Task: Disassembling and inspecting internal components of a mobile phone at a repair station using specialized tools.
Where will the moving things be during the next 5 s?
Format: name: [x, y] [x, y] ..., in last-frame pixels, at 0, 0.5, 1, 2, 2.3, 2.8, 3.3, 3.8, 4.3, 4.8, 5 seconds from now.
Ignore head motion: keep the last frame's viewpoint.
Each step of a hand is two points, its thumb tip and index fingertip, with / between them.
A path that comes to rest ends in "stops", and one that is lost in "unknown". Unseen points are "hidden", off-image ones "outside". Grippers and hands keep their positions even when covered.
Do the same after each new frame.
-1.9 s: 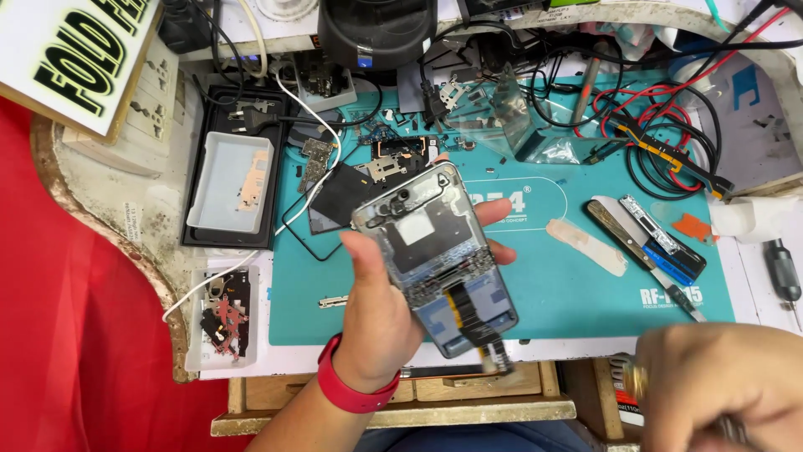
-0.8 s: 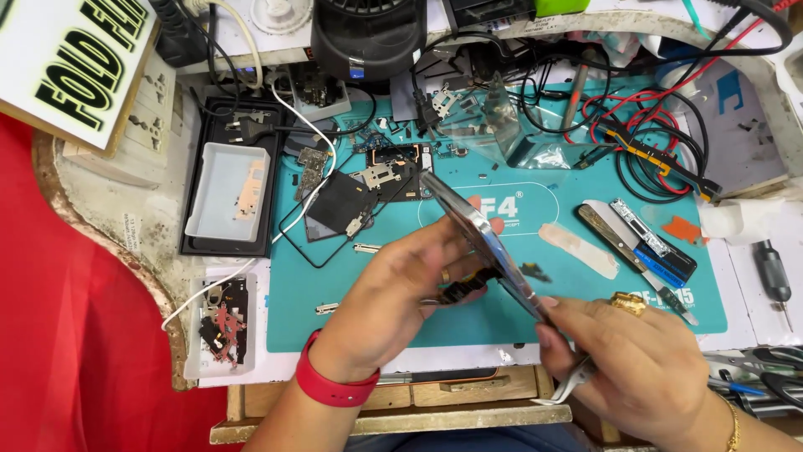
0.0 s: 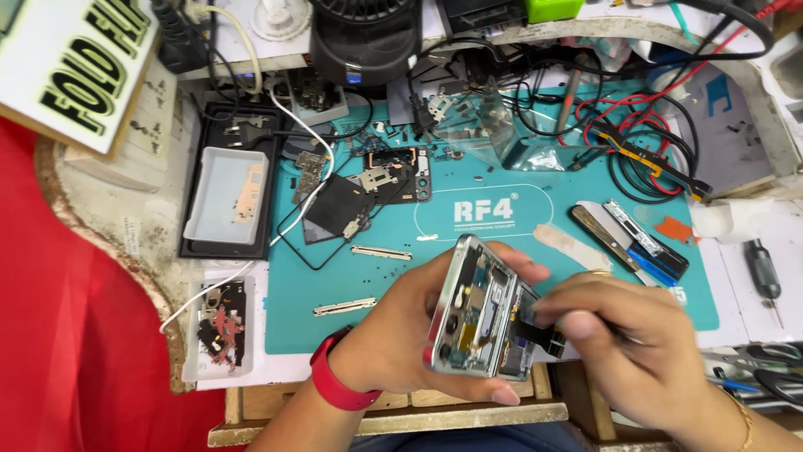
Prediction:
opened flip phone chassis: [484, 311] [501, 342] [502, 355] [462, 261] [469, 264] [467, 268] [485, 278] [469, 253] [468, 280] [450, 278] [438, 277]
black and orange flex cable: [537, 335] [581, 329] [580, 333] hidden hidden hidden hidden hidden hidden hidden hidden
black and orange flex cable: [640, 157] [640, 157] [640, 157] [640, 157] [640, 157] [640, 157] [640, 157] [640, 157] [642, 158] [654, 241] [662, 291]
metal tweezers: [615, 333] hidden hidden hidden hidden hidden [773, 340] [702, 201] [695, 206] [676, 213] [665, 217]
left hand: [508, 395]/[522, 269] [528, 400]/[545, 287] [527, 408]/[547, 295] [423, 255]/[496, 222] [421, 242]/[510, 230] [415, 249]/[508, 235] [511, 334]/[485, 216] [511, 299]/[452, 208] [466, 280]/[500, 241] [406, 247]/[497, 236] [368, 255]/[482, 221]
right hand: [572, 322]/[546, 314] [539, 331]/[549, 362] [544, 335]/[566, 370] unknown

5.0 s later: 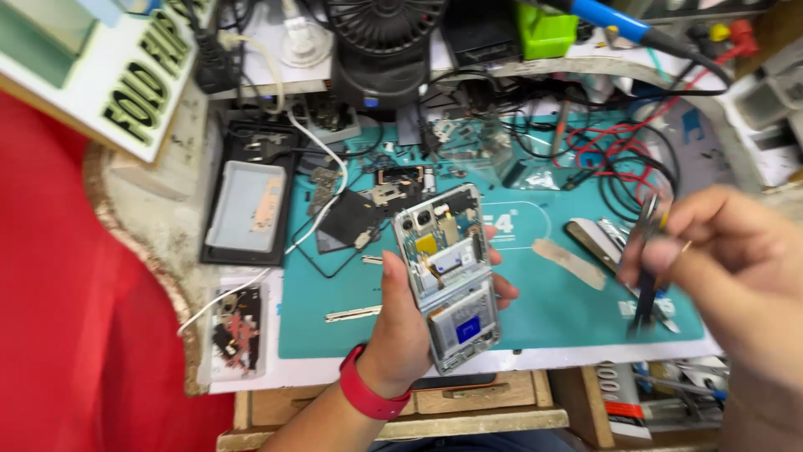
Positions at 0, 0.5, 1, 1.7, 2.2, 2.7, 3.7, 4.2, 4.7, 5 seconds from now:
opened flip phone chassis: [449, 279] [452, 290] [488, 319] [504, 327] [521, 341] [511, 317] [504, 311] [519, 326] [518, 319] [505, 301]
black and orange flex cable: [647, 286] [495, 327] [494, 325] hidden hidden hidden [476, 327] [476, 324] stops
metal tweezers: [647, 223] [666, 245] stops
left hand: [387, 256]/[488, 230] [409, 336]/[462, 243] [468, 373]/[507, 274] [467, 384]/[515, 270] [485, 401]/[527, 279] [476, 371]/[517, 267] [473, 363]/[513, 264] [484, 374]/[526, 272] [482, 369]/[524, 268] [478, 351]/[509, 253]
right hand: [647, 249]/[668, 236] [487, 336]/[486, 347] [490, 345]/[500, 372] [493, 346]/[492, 367] [491, 353]/[492, 379] [500, 344]/[498, 361] [492, 337]/[501, 363] [497, 343]/[512, 371] [501, 339]/[502, 360] [499, 327]/[507, 325]

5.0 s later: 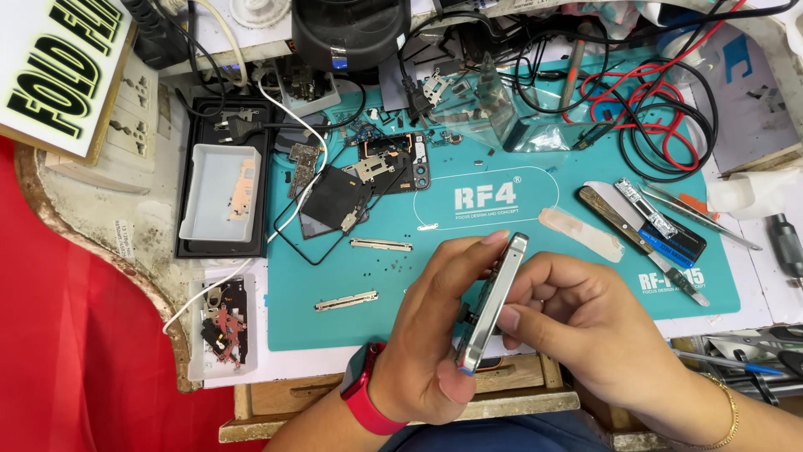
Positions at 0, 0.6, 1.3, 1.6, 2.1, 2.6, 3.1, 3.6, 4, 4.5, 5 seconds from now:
opened flip phone chassis: [491, 303] [505, 307] [508, 299] [506, 301] [499, 314] [490, 311] [462, 304] [446, 296] [453, 301] [441, 286] [444, 297]
black and orange flex cable: [467, 314] [476, 311] [481, 300] [479, 298] [475, 305] [468, 303] [484, 300] [487, 293] stops
left hand: [451, 373]/[499, 239] [486, 392]/[499, 241] [505, 381]/[511, 232] [523, 382]/[519, 227] [494, 383]/[517, 248] [492, 366]/[501, 249] [485, 374]/[483, 249] [480, 360]/[470, 238] [482, 366]/[481, 245] [475, 349]/[470, 242] [478, 360]/[468, 245]
right hand: [498, 316]/[507, 313] [504, 309]/[504, 279] [507, 298]/[512, 270] [513, 291]/[512, 268] [509, 292]/[507, 266] [510, 303]/[497, 276] [503, 300]/[501, 271] [507, 303]/[505, 274] [502, 301]/[502, 278] [506, 298]/[501, 266] [495, 294]/[500, 266]

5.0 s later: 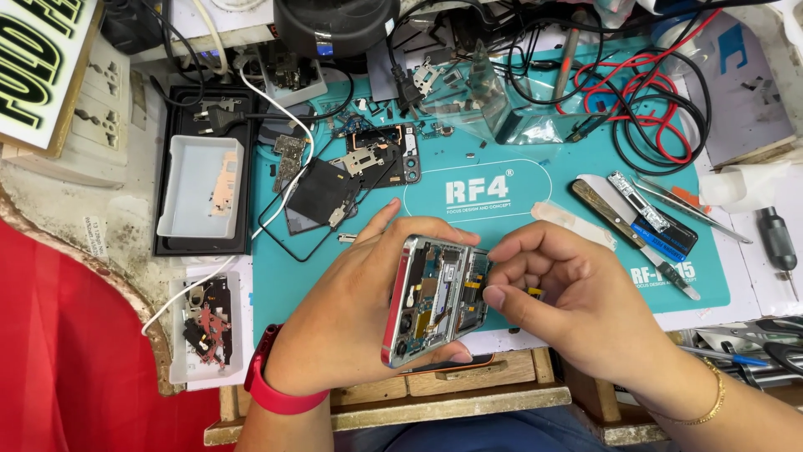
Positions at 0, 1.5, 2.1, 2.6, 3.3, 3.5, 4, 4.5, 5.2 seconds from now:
opened flip phone chassis: [438, 299] [436, 275] [434, 275] [435, 278] [436, 277] [436, 278] [437, 283] [447, 309] [442, 274]
black and orange flex cable: [477, 291] [468, 285] hidden hidden hidden hidden [485, 287] [502, 288] [499, 245]
left hand: [474, 365]/[463, 243] [473, 347]/[457, 259] [473, 346]/[456, 256] [476, 349]/[455, 252] [477, 349]/[459, 252] [477, 350]/[458, 251] [476, 354]/[463, 246] [491, 355]/[474, 247] [492, 327]/[430, 225]
right hand: [490, 292]/[494, 263] [474, 310]/[477, 299] [476, 312]/[468, 300] [476, 317]/[470, 303] [479, 303]/[477, 305] [474, 307]/[469, 292] [492, 296]/[487, 277] [492, 300]/[497, 258] [508, 299]/[490, 271]

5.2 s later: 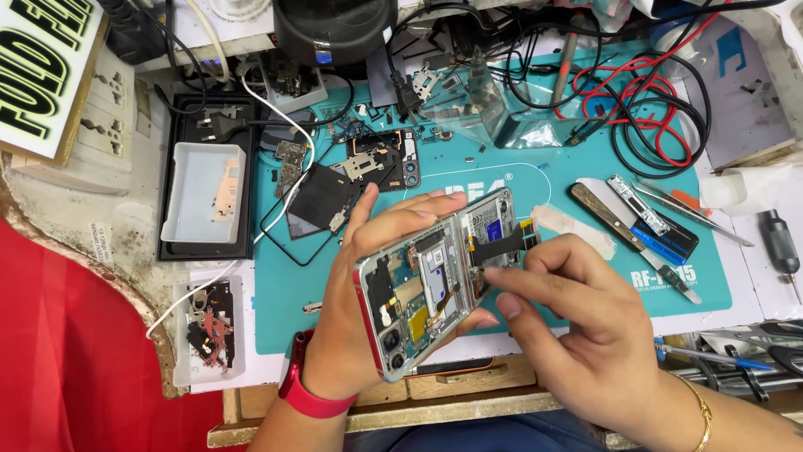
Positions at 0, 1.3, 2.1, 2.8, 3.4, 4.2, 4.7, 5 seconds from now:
opened flip phone chassis: [442, 276] [445, 277] [474, 308] [438, 264] [464, 210] [497, 223] [486, 225] [495, 230]
black and orange flex cable: [498, 247] [505, 249] [522, 289] [488, 255] [509, 254] [532, 253] [522, 262] [524, 264]
left hand: [491, 329]/[429, 228] [495, 332]/[431, 224] [508, 362]/[487, 263] [486, 331]/[438, 216] [427, 245]/[418, 195] [473, 277]/[463, 243] [475, 288]/[455, 247] [480, 296]/[459, 256]
right hand: [508, 300]/[490, 273] [529, 304]/[493, 279] [537, 295]/[537, 277] [497, 357]/[492, 267] [525, 269]/[514, 205] [553, 270]/[563, 228] [539, 275]/[550, 258] [544, 263]/[547, 257]

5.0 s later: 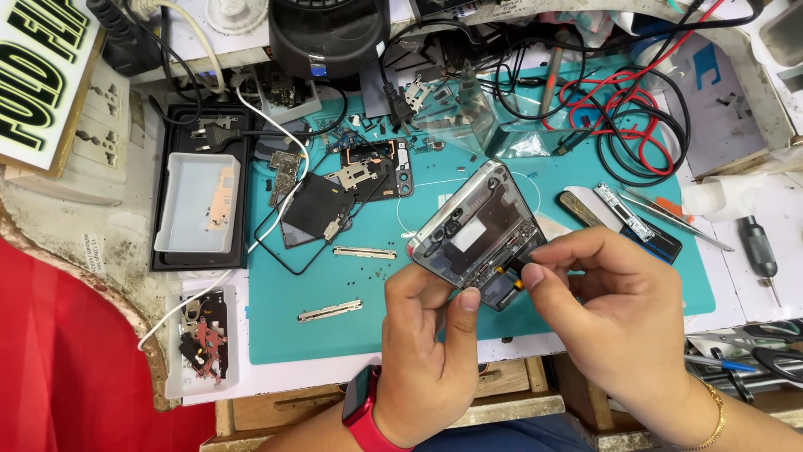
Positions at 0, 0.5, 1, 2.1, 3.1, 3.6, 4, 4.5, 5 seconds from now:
opened flip phone chassis: [483, 236] [495, 244] [460, 241] [468, 257] [469, 259] [467, 254] [476, 251] [471, 260] [487, 253]
black and orange flex cable: [512, 269] [515, 269] [479, 268] [466, 296] [465, 296] [464, 294] [469, 288] [470, 270] [480, 279]
left hand: [469, 301]/[448, 262] [477, 307]/[458, 270] [434, 279]/[430, 241] [426, 278]/[430, 244] [428, 276]/[431, 243] [427, 275]/[430, 241] [446, 275]/[447, 239] [481, 281]/[438, 219] [493, 294]/[457, 234]
right hand: [531, 268]/[535, 262] [527, 267]/[539, 262] [498, 309]/[488, 277] [477, 331]/[475, 291] [476, 320]/[477, 298] [465, 332]/[470, 290] [475, 306]/[480, 283] [626, 194]/[614, 181] [599, 238]/[601, 244]

